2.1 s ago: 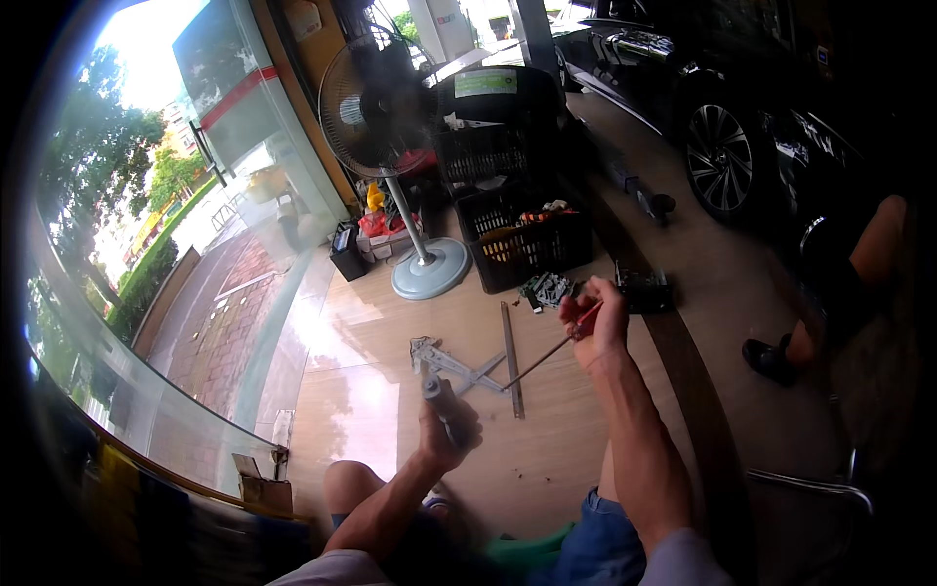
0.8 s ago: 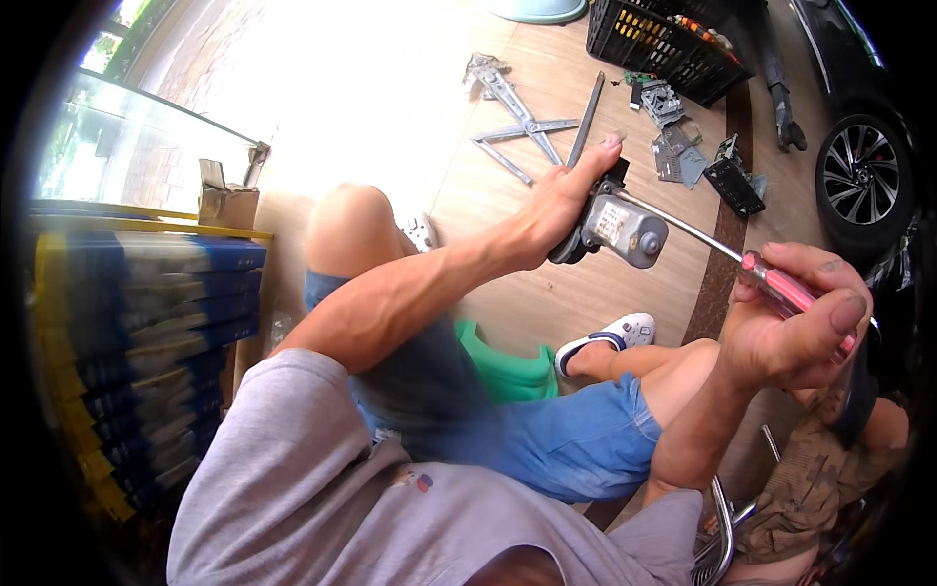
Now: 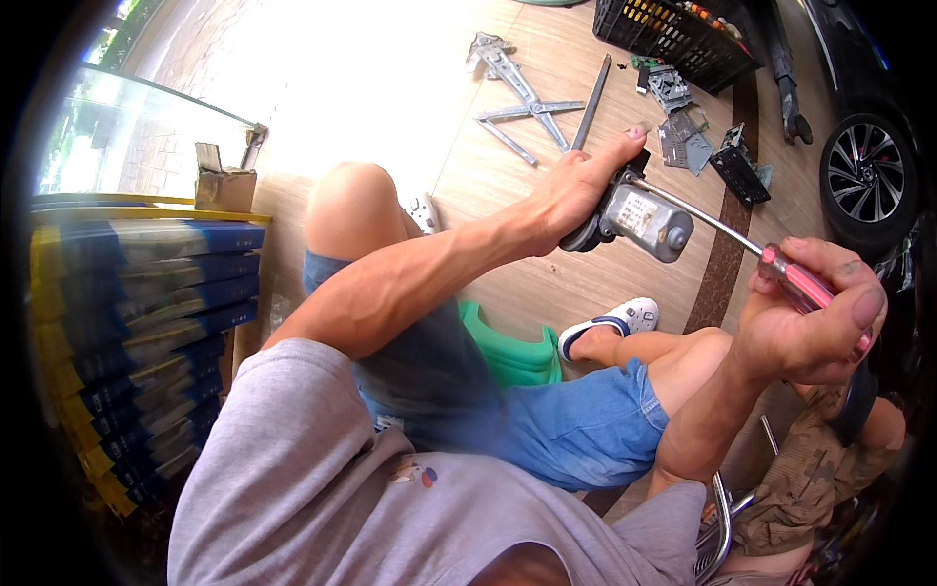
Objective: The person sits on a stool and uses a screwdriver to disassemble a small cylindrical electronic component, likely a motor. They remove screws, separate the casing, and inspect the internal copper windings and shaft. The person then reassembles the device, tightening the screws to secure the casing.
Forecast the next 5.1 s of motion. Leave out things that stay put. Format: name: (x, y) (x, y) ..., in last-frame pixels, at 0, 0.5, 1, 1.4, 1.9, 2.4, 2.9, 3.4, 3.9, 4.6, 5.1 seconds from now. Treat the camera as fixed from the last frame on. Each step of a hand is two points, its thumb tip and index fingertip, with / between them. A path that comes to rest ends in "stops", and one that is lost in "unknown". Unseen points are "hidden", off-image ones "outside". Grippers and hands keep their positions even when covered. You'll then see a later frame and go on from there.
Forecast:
silver and black window motor: (631, 214) (633, 222) (648, 232) (639, 219) (648, 212) (651, 213) (593, 164) (589, 171) (598, 181) (586, 191) (594, 191)
red-handled screwdriver: (753, 248) (751, 245) (765, 243) (754, 221) (765, 231) (754, 245) (709, 202) (712, 215) (712, 227) (709, 226) (719, 237)
left hand: (638, 131)/(635, 193) (639, 138)/(625, 201) (655, 158)/(625, 227) (641, 147)/(618, 215) (648, 136)/(621, 204) (652, 141)/(618, 201) (592, 95)/(565, 153) (588, 96)/(564, 157) (596, 101)/(562, 167) (593, 110)/(565, 169) (608, 131)/(585, 179)
right hand: (881, 289)/(806, 250) (866, 291)/(849, 229) (895, 294)/(871, 280) (883, 244)/(849, 238) (880, 287)/(867, 285) (882, 323)/(846, 349) (800, 229)/(765, 232) (786, 258)/(780, 228) (790, 238)/(821, 208) (788, 265)/(810, 232) (779, 286)/(810, 254)

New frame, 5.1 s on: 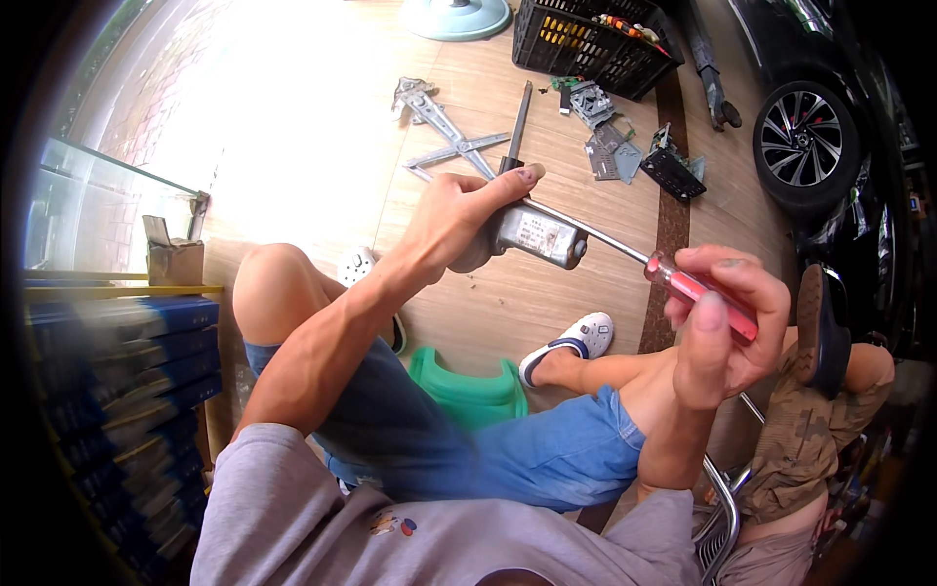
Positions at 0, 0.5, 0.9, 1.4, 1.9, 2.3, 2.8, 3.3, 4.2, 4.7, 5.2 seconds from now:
silver and black window motor: (521, 230) (524, 243) (525, 235) (530, 241) (532, 247) (536, 246) (536, 243) (540, 254) (535, 258) (544, 253) (545, 255)
red-handled screwdriver: (643, 259) (648, 257) (647, 250) (651, 247) (658, 252) (661, 251) (667, 242) (699, 263) (681, 275) (666, 282) (661, 293)
left hand: (527, 170)/(513, 218) (529, 188)/(508, 228) (525, 182)/(510, 233) (529, 182)/(517, 232) (535, 190)/(514, 243) (540, 187)/(523, 235) (539, 182)/(538, 229) (540, 191)/(532, 232) (532, 184)/(538, 218) (539, 182)/(546, 225) (541, 188)/(540, 237)
right hand: (711, 292)/(739, 255) (732, 274)/(746, 236) (732, 267)/(757, 215) (752, 271)/(776, 220) (750, 274)/(765, 213) (746, 260)/(775, 209) (755, 258)/(783, 216) (793, 275)/(812, 239) (786, 313)/(809, 280) (763, 320)/(798, 297) (764, 325)/(795, 313)

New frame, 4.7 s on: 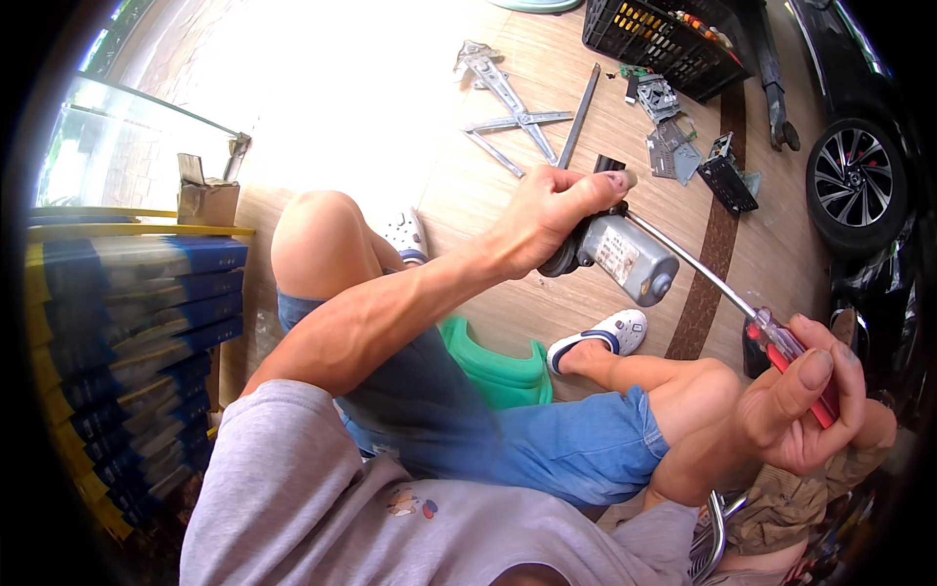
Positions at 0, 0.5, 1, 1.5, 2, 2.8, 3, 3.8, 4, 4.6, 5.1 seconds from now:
silver and black window motor: (612, 245) (612, 247) (606, 255) (614, 254) (618, 256) (637, 261) (627, 243) (627, 255) (619, 272) (602, 221) (597, 217)
red-handled screwdriver: (739, 303) (736, 315) (741, 323) (738, 327) (734, 318) (748, 317) (756, 302) (750, 305) (746, 322) (736, 259) (718, 260)
small metal screw: (622, 209) (624, 212) (622, 216) (628, 216) (628, 219) (648, 227) (638, 203) (637, 217) (637, 240) hidden hidden
left hand: (621, 171)/(617, 215) (621, 177)/(609, 227) (616, 177)/(609, 225) (626, 176)/(618, 227) (626, 187)/(614, 238) (649, 195)/(631, 239) (636, 170)/(624, 217) (635, 189)/(618, 228) (636, 214)/(608, 244) (609, 164)/(589, 207) (608, 167)/(568, 205)
right hand: (822, 363)/(853, 348) (824, 370)/(850, 364) (815, 409)/(854, 395) (812, 420)/(856, 413) (795, 474)/(848, 368) (857, 454)/(804, 451) (884, 395)/(829, 402) (882, 403)/(833, 412) (862, 446)/(804, 458) (864, 298)/(811, 240) (783, 272)/(784, 250)

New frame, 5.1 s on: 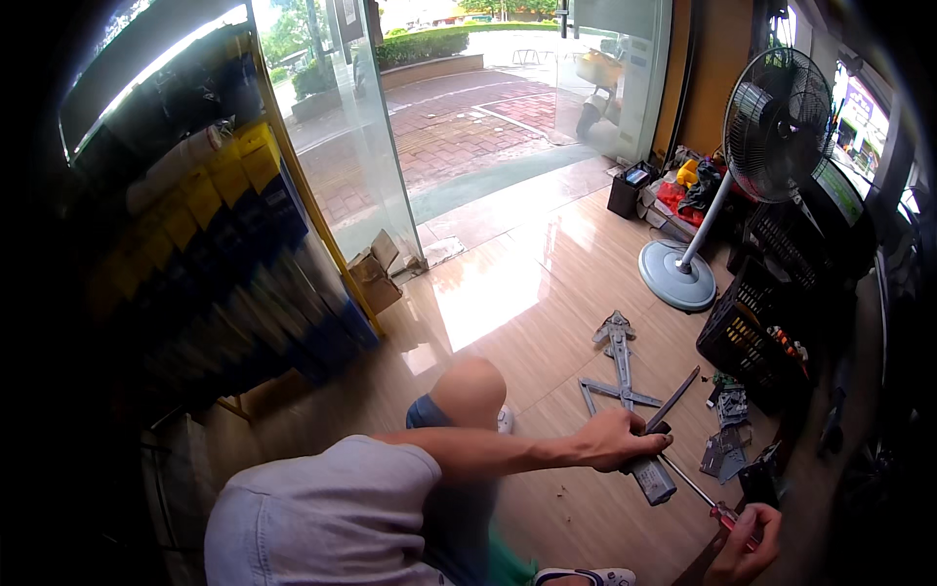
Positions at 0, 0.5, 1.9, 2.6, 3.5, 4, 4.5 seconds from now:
silver and black window motor: (646, 467) (651, 456) (640, 453) (652, 451) (646, 442) (639, 452) (654, 456)
red-handled screwdriver: (709, 501) (708, 496) (716, 501) (729, 500) (721, 502) (716, 506) (732, 503)
left hand: (668, 437)/(631, 456) (667, 424)/(645, 442) (668, 416)/(647, 434) (675, 409)/(653, 433) (663, 402)/(649, 431) (661, 413)/(644, 438) (676, 416)/(660, 440)
right hand: (749, 511)/(756, 499) (743, 514)/(746, 508) (746, 523)/(766, 507) (750, 528)/(781, 510) (737, 509)/(753, 496) (732, 518)/(763, 502) (746, 526)/(808, 503)

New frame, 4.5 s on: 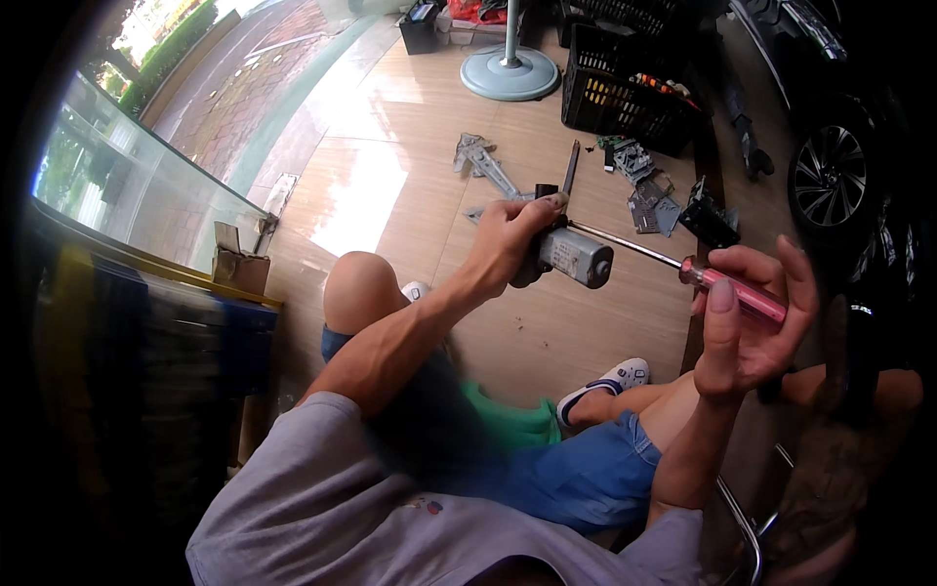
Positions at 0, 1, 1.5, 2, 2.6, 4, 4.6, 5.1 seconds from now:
silver and black window motor: (559, 251) (562, 265) (559, 286) (570, 300) (570, 305) (578, 305) (570, 290) (535, 245)
red-handled screwdriver: (679, 265) (711, 280) (756, 283) (639, 288) hidden (629, 307) (621, 277) (648, 289)
small metal screw: (565, 221) (579, 242) (585, 267) (602, 289) hidden hidden hidden hidden
left hand: (553, 197)/(557, 231) (552, 206)/(563, 238) (551, 219)/(558, 258) (566, 234)/(562, 276) (568, 237)/(579, 278) (582, 250)/(544, 291) (584, 248)/(531, 269) (546, 188)/(501, 231)
right hand: (716, 287)/(782, 232) (782, 287)/(821, 255) (831, 271)/(837, 252) (591, 280)/(593, 254) (582, 269)/(579, 257) (581, 279)/(586, 286) (578, 273)/(582, 275) (610, 246)/(616, 248)

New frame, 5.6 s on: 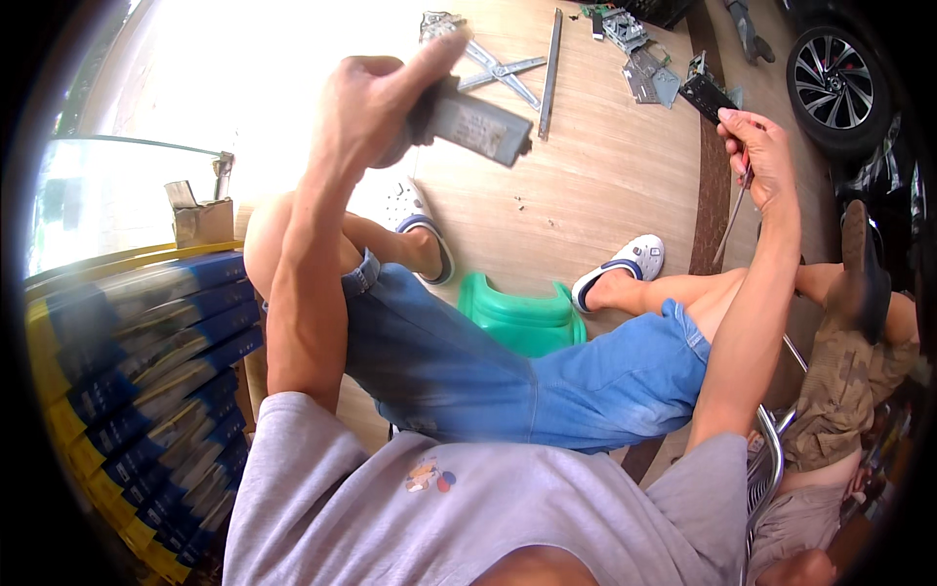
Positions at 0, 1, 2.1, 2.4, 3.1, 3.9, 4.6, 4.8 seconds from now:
silver and black window motor: (461, 120) (579, 208) (449, 102) (455, 106) (543, 86) (619, 142) (627, 146) (627, 147)
red-handled screwdriver: (741, 192) (705, 193) (587, 257) (603, 243) (741, 103) (750, 150) stops
left hand: (455, 44)/(426, 88) (590, 144)/(596, 199) (396, 55)/(452, 91) (395, 41)/(455, 78) (514, 46)/(553, 90) (607, 100)/(618, 147) (613, 102)/(620, 160) (614, 104)/(620, 160)
right hand: (724, 108)/(723, 121) (672, 115)/(672, 124) (575, 222)/(574, 223) (594, 207)/(593, 210) (838, 69)/(802, 63) (857, 117)/(834, 136) (856, 120)/(837, 149) (851, 120)/(838, 156)

